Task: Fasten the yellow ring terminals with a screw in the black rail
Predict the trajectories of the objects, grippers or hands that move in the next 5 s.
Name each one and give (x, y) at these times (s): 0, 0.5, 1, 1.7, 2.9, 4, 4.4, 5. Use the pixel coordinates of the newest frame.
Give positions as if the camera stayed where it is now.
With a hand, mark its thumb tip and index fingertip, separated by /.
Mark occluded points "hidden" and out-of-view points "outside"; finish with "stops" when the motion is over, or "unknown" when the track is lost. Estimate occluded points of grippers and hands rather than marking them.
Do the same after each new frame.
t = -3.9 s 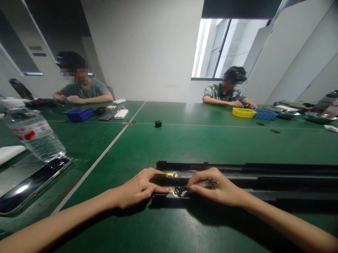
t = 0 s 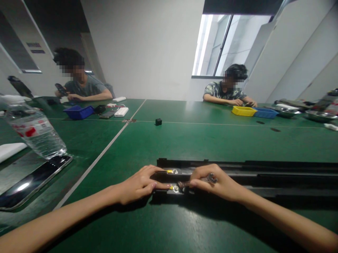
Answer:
right hand: (190, 184)/(192, 190) (190, 187)/(190, 189) (192, 188)/(189, 186) (191, 186)/(184, 181) (191, 188)/(185, 184) (191, 193)/(184, 184) (191, 187)/(186, 185) (189, 177)/(187, 180)

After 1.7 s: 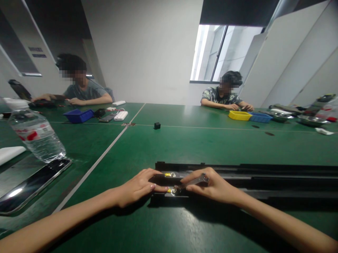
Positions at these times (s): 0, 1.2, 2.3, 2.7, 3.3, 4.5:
right hand: (188, 189)/(182, 184) (189, 190)/(183, 186) (189, 195)/(182, 187) (188, 190)/(184, 187) (187, 180)/(185, 183) (187, 190)/(184, 188)

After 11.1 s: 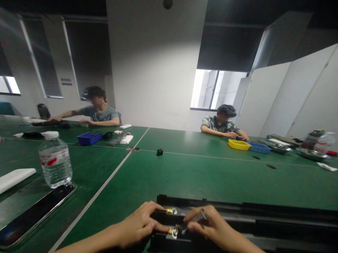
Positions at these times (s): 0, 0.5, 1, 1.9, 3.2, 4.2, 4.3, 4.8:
small metal wrench: (192, 221) (191, 219) (192, 222) (191, 220) (195, 229) (196, 219) (196, 218) (194, 221)
right hand: (188, 225)/(186, 225) (189, 223)/(185, 225) (189, 222)/(185, 224) (187, 223)/(185, 224) (191, 240)/(186, 228) (192, 220)/(190, 223) (192, 218)/(189, 221) (190, 224)/(186, 224)

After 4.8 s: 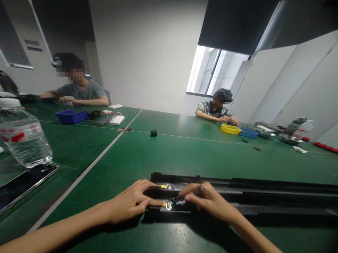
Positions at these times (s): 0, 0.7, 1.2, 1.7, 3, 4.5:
small metal wrench: (187, 195) (186, 194) (189, 199) (189, 202) (188, 193) (185, 193)
right hand: (184, 197)/(179, 197) (182, 200)/(178, 196) (184, 208)/(180, 200) (185, 216)/(179, 203) (186, 193)/(186, 189) (186, 190)/(181, 191)

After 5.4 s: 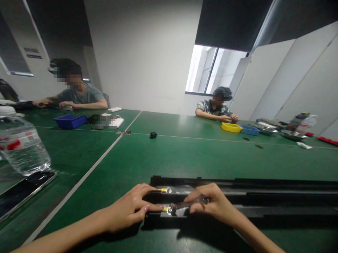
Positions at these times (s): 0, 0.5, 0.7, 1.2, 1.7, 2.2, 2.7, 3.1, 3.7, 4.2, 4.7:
small metal wrench: (188, 204) (187, 198) (187, 195) (187, 196) (187, 197) (188, 201) (187, 208) (186, 202) (185, 197) stops
right hand: (189, 212)/(186, 205) (188, 196)/(184, 198) (189, 192)/(184, 195) (189, 197)/(184, 194) (190, 193)/(185, 194) (190, 203)/(184, 199) (189, 215)/(186, 206) (187, 205)/(185, 202) (191, 190)/(192, 190) (192, 186)/(191, 188) (189, 195)/(189, 192)

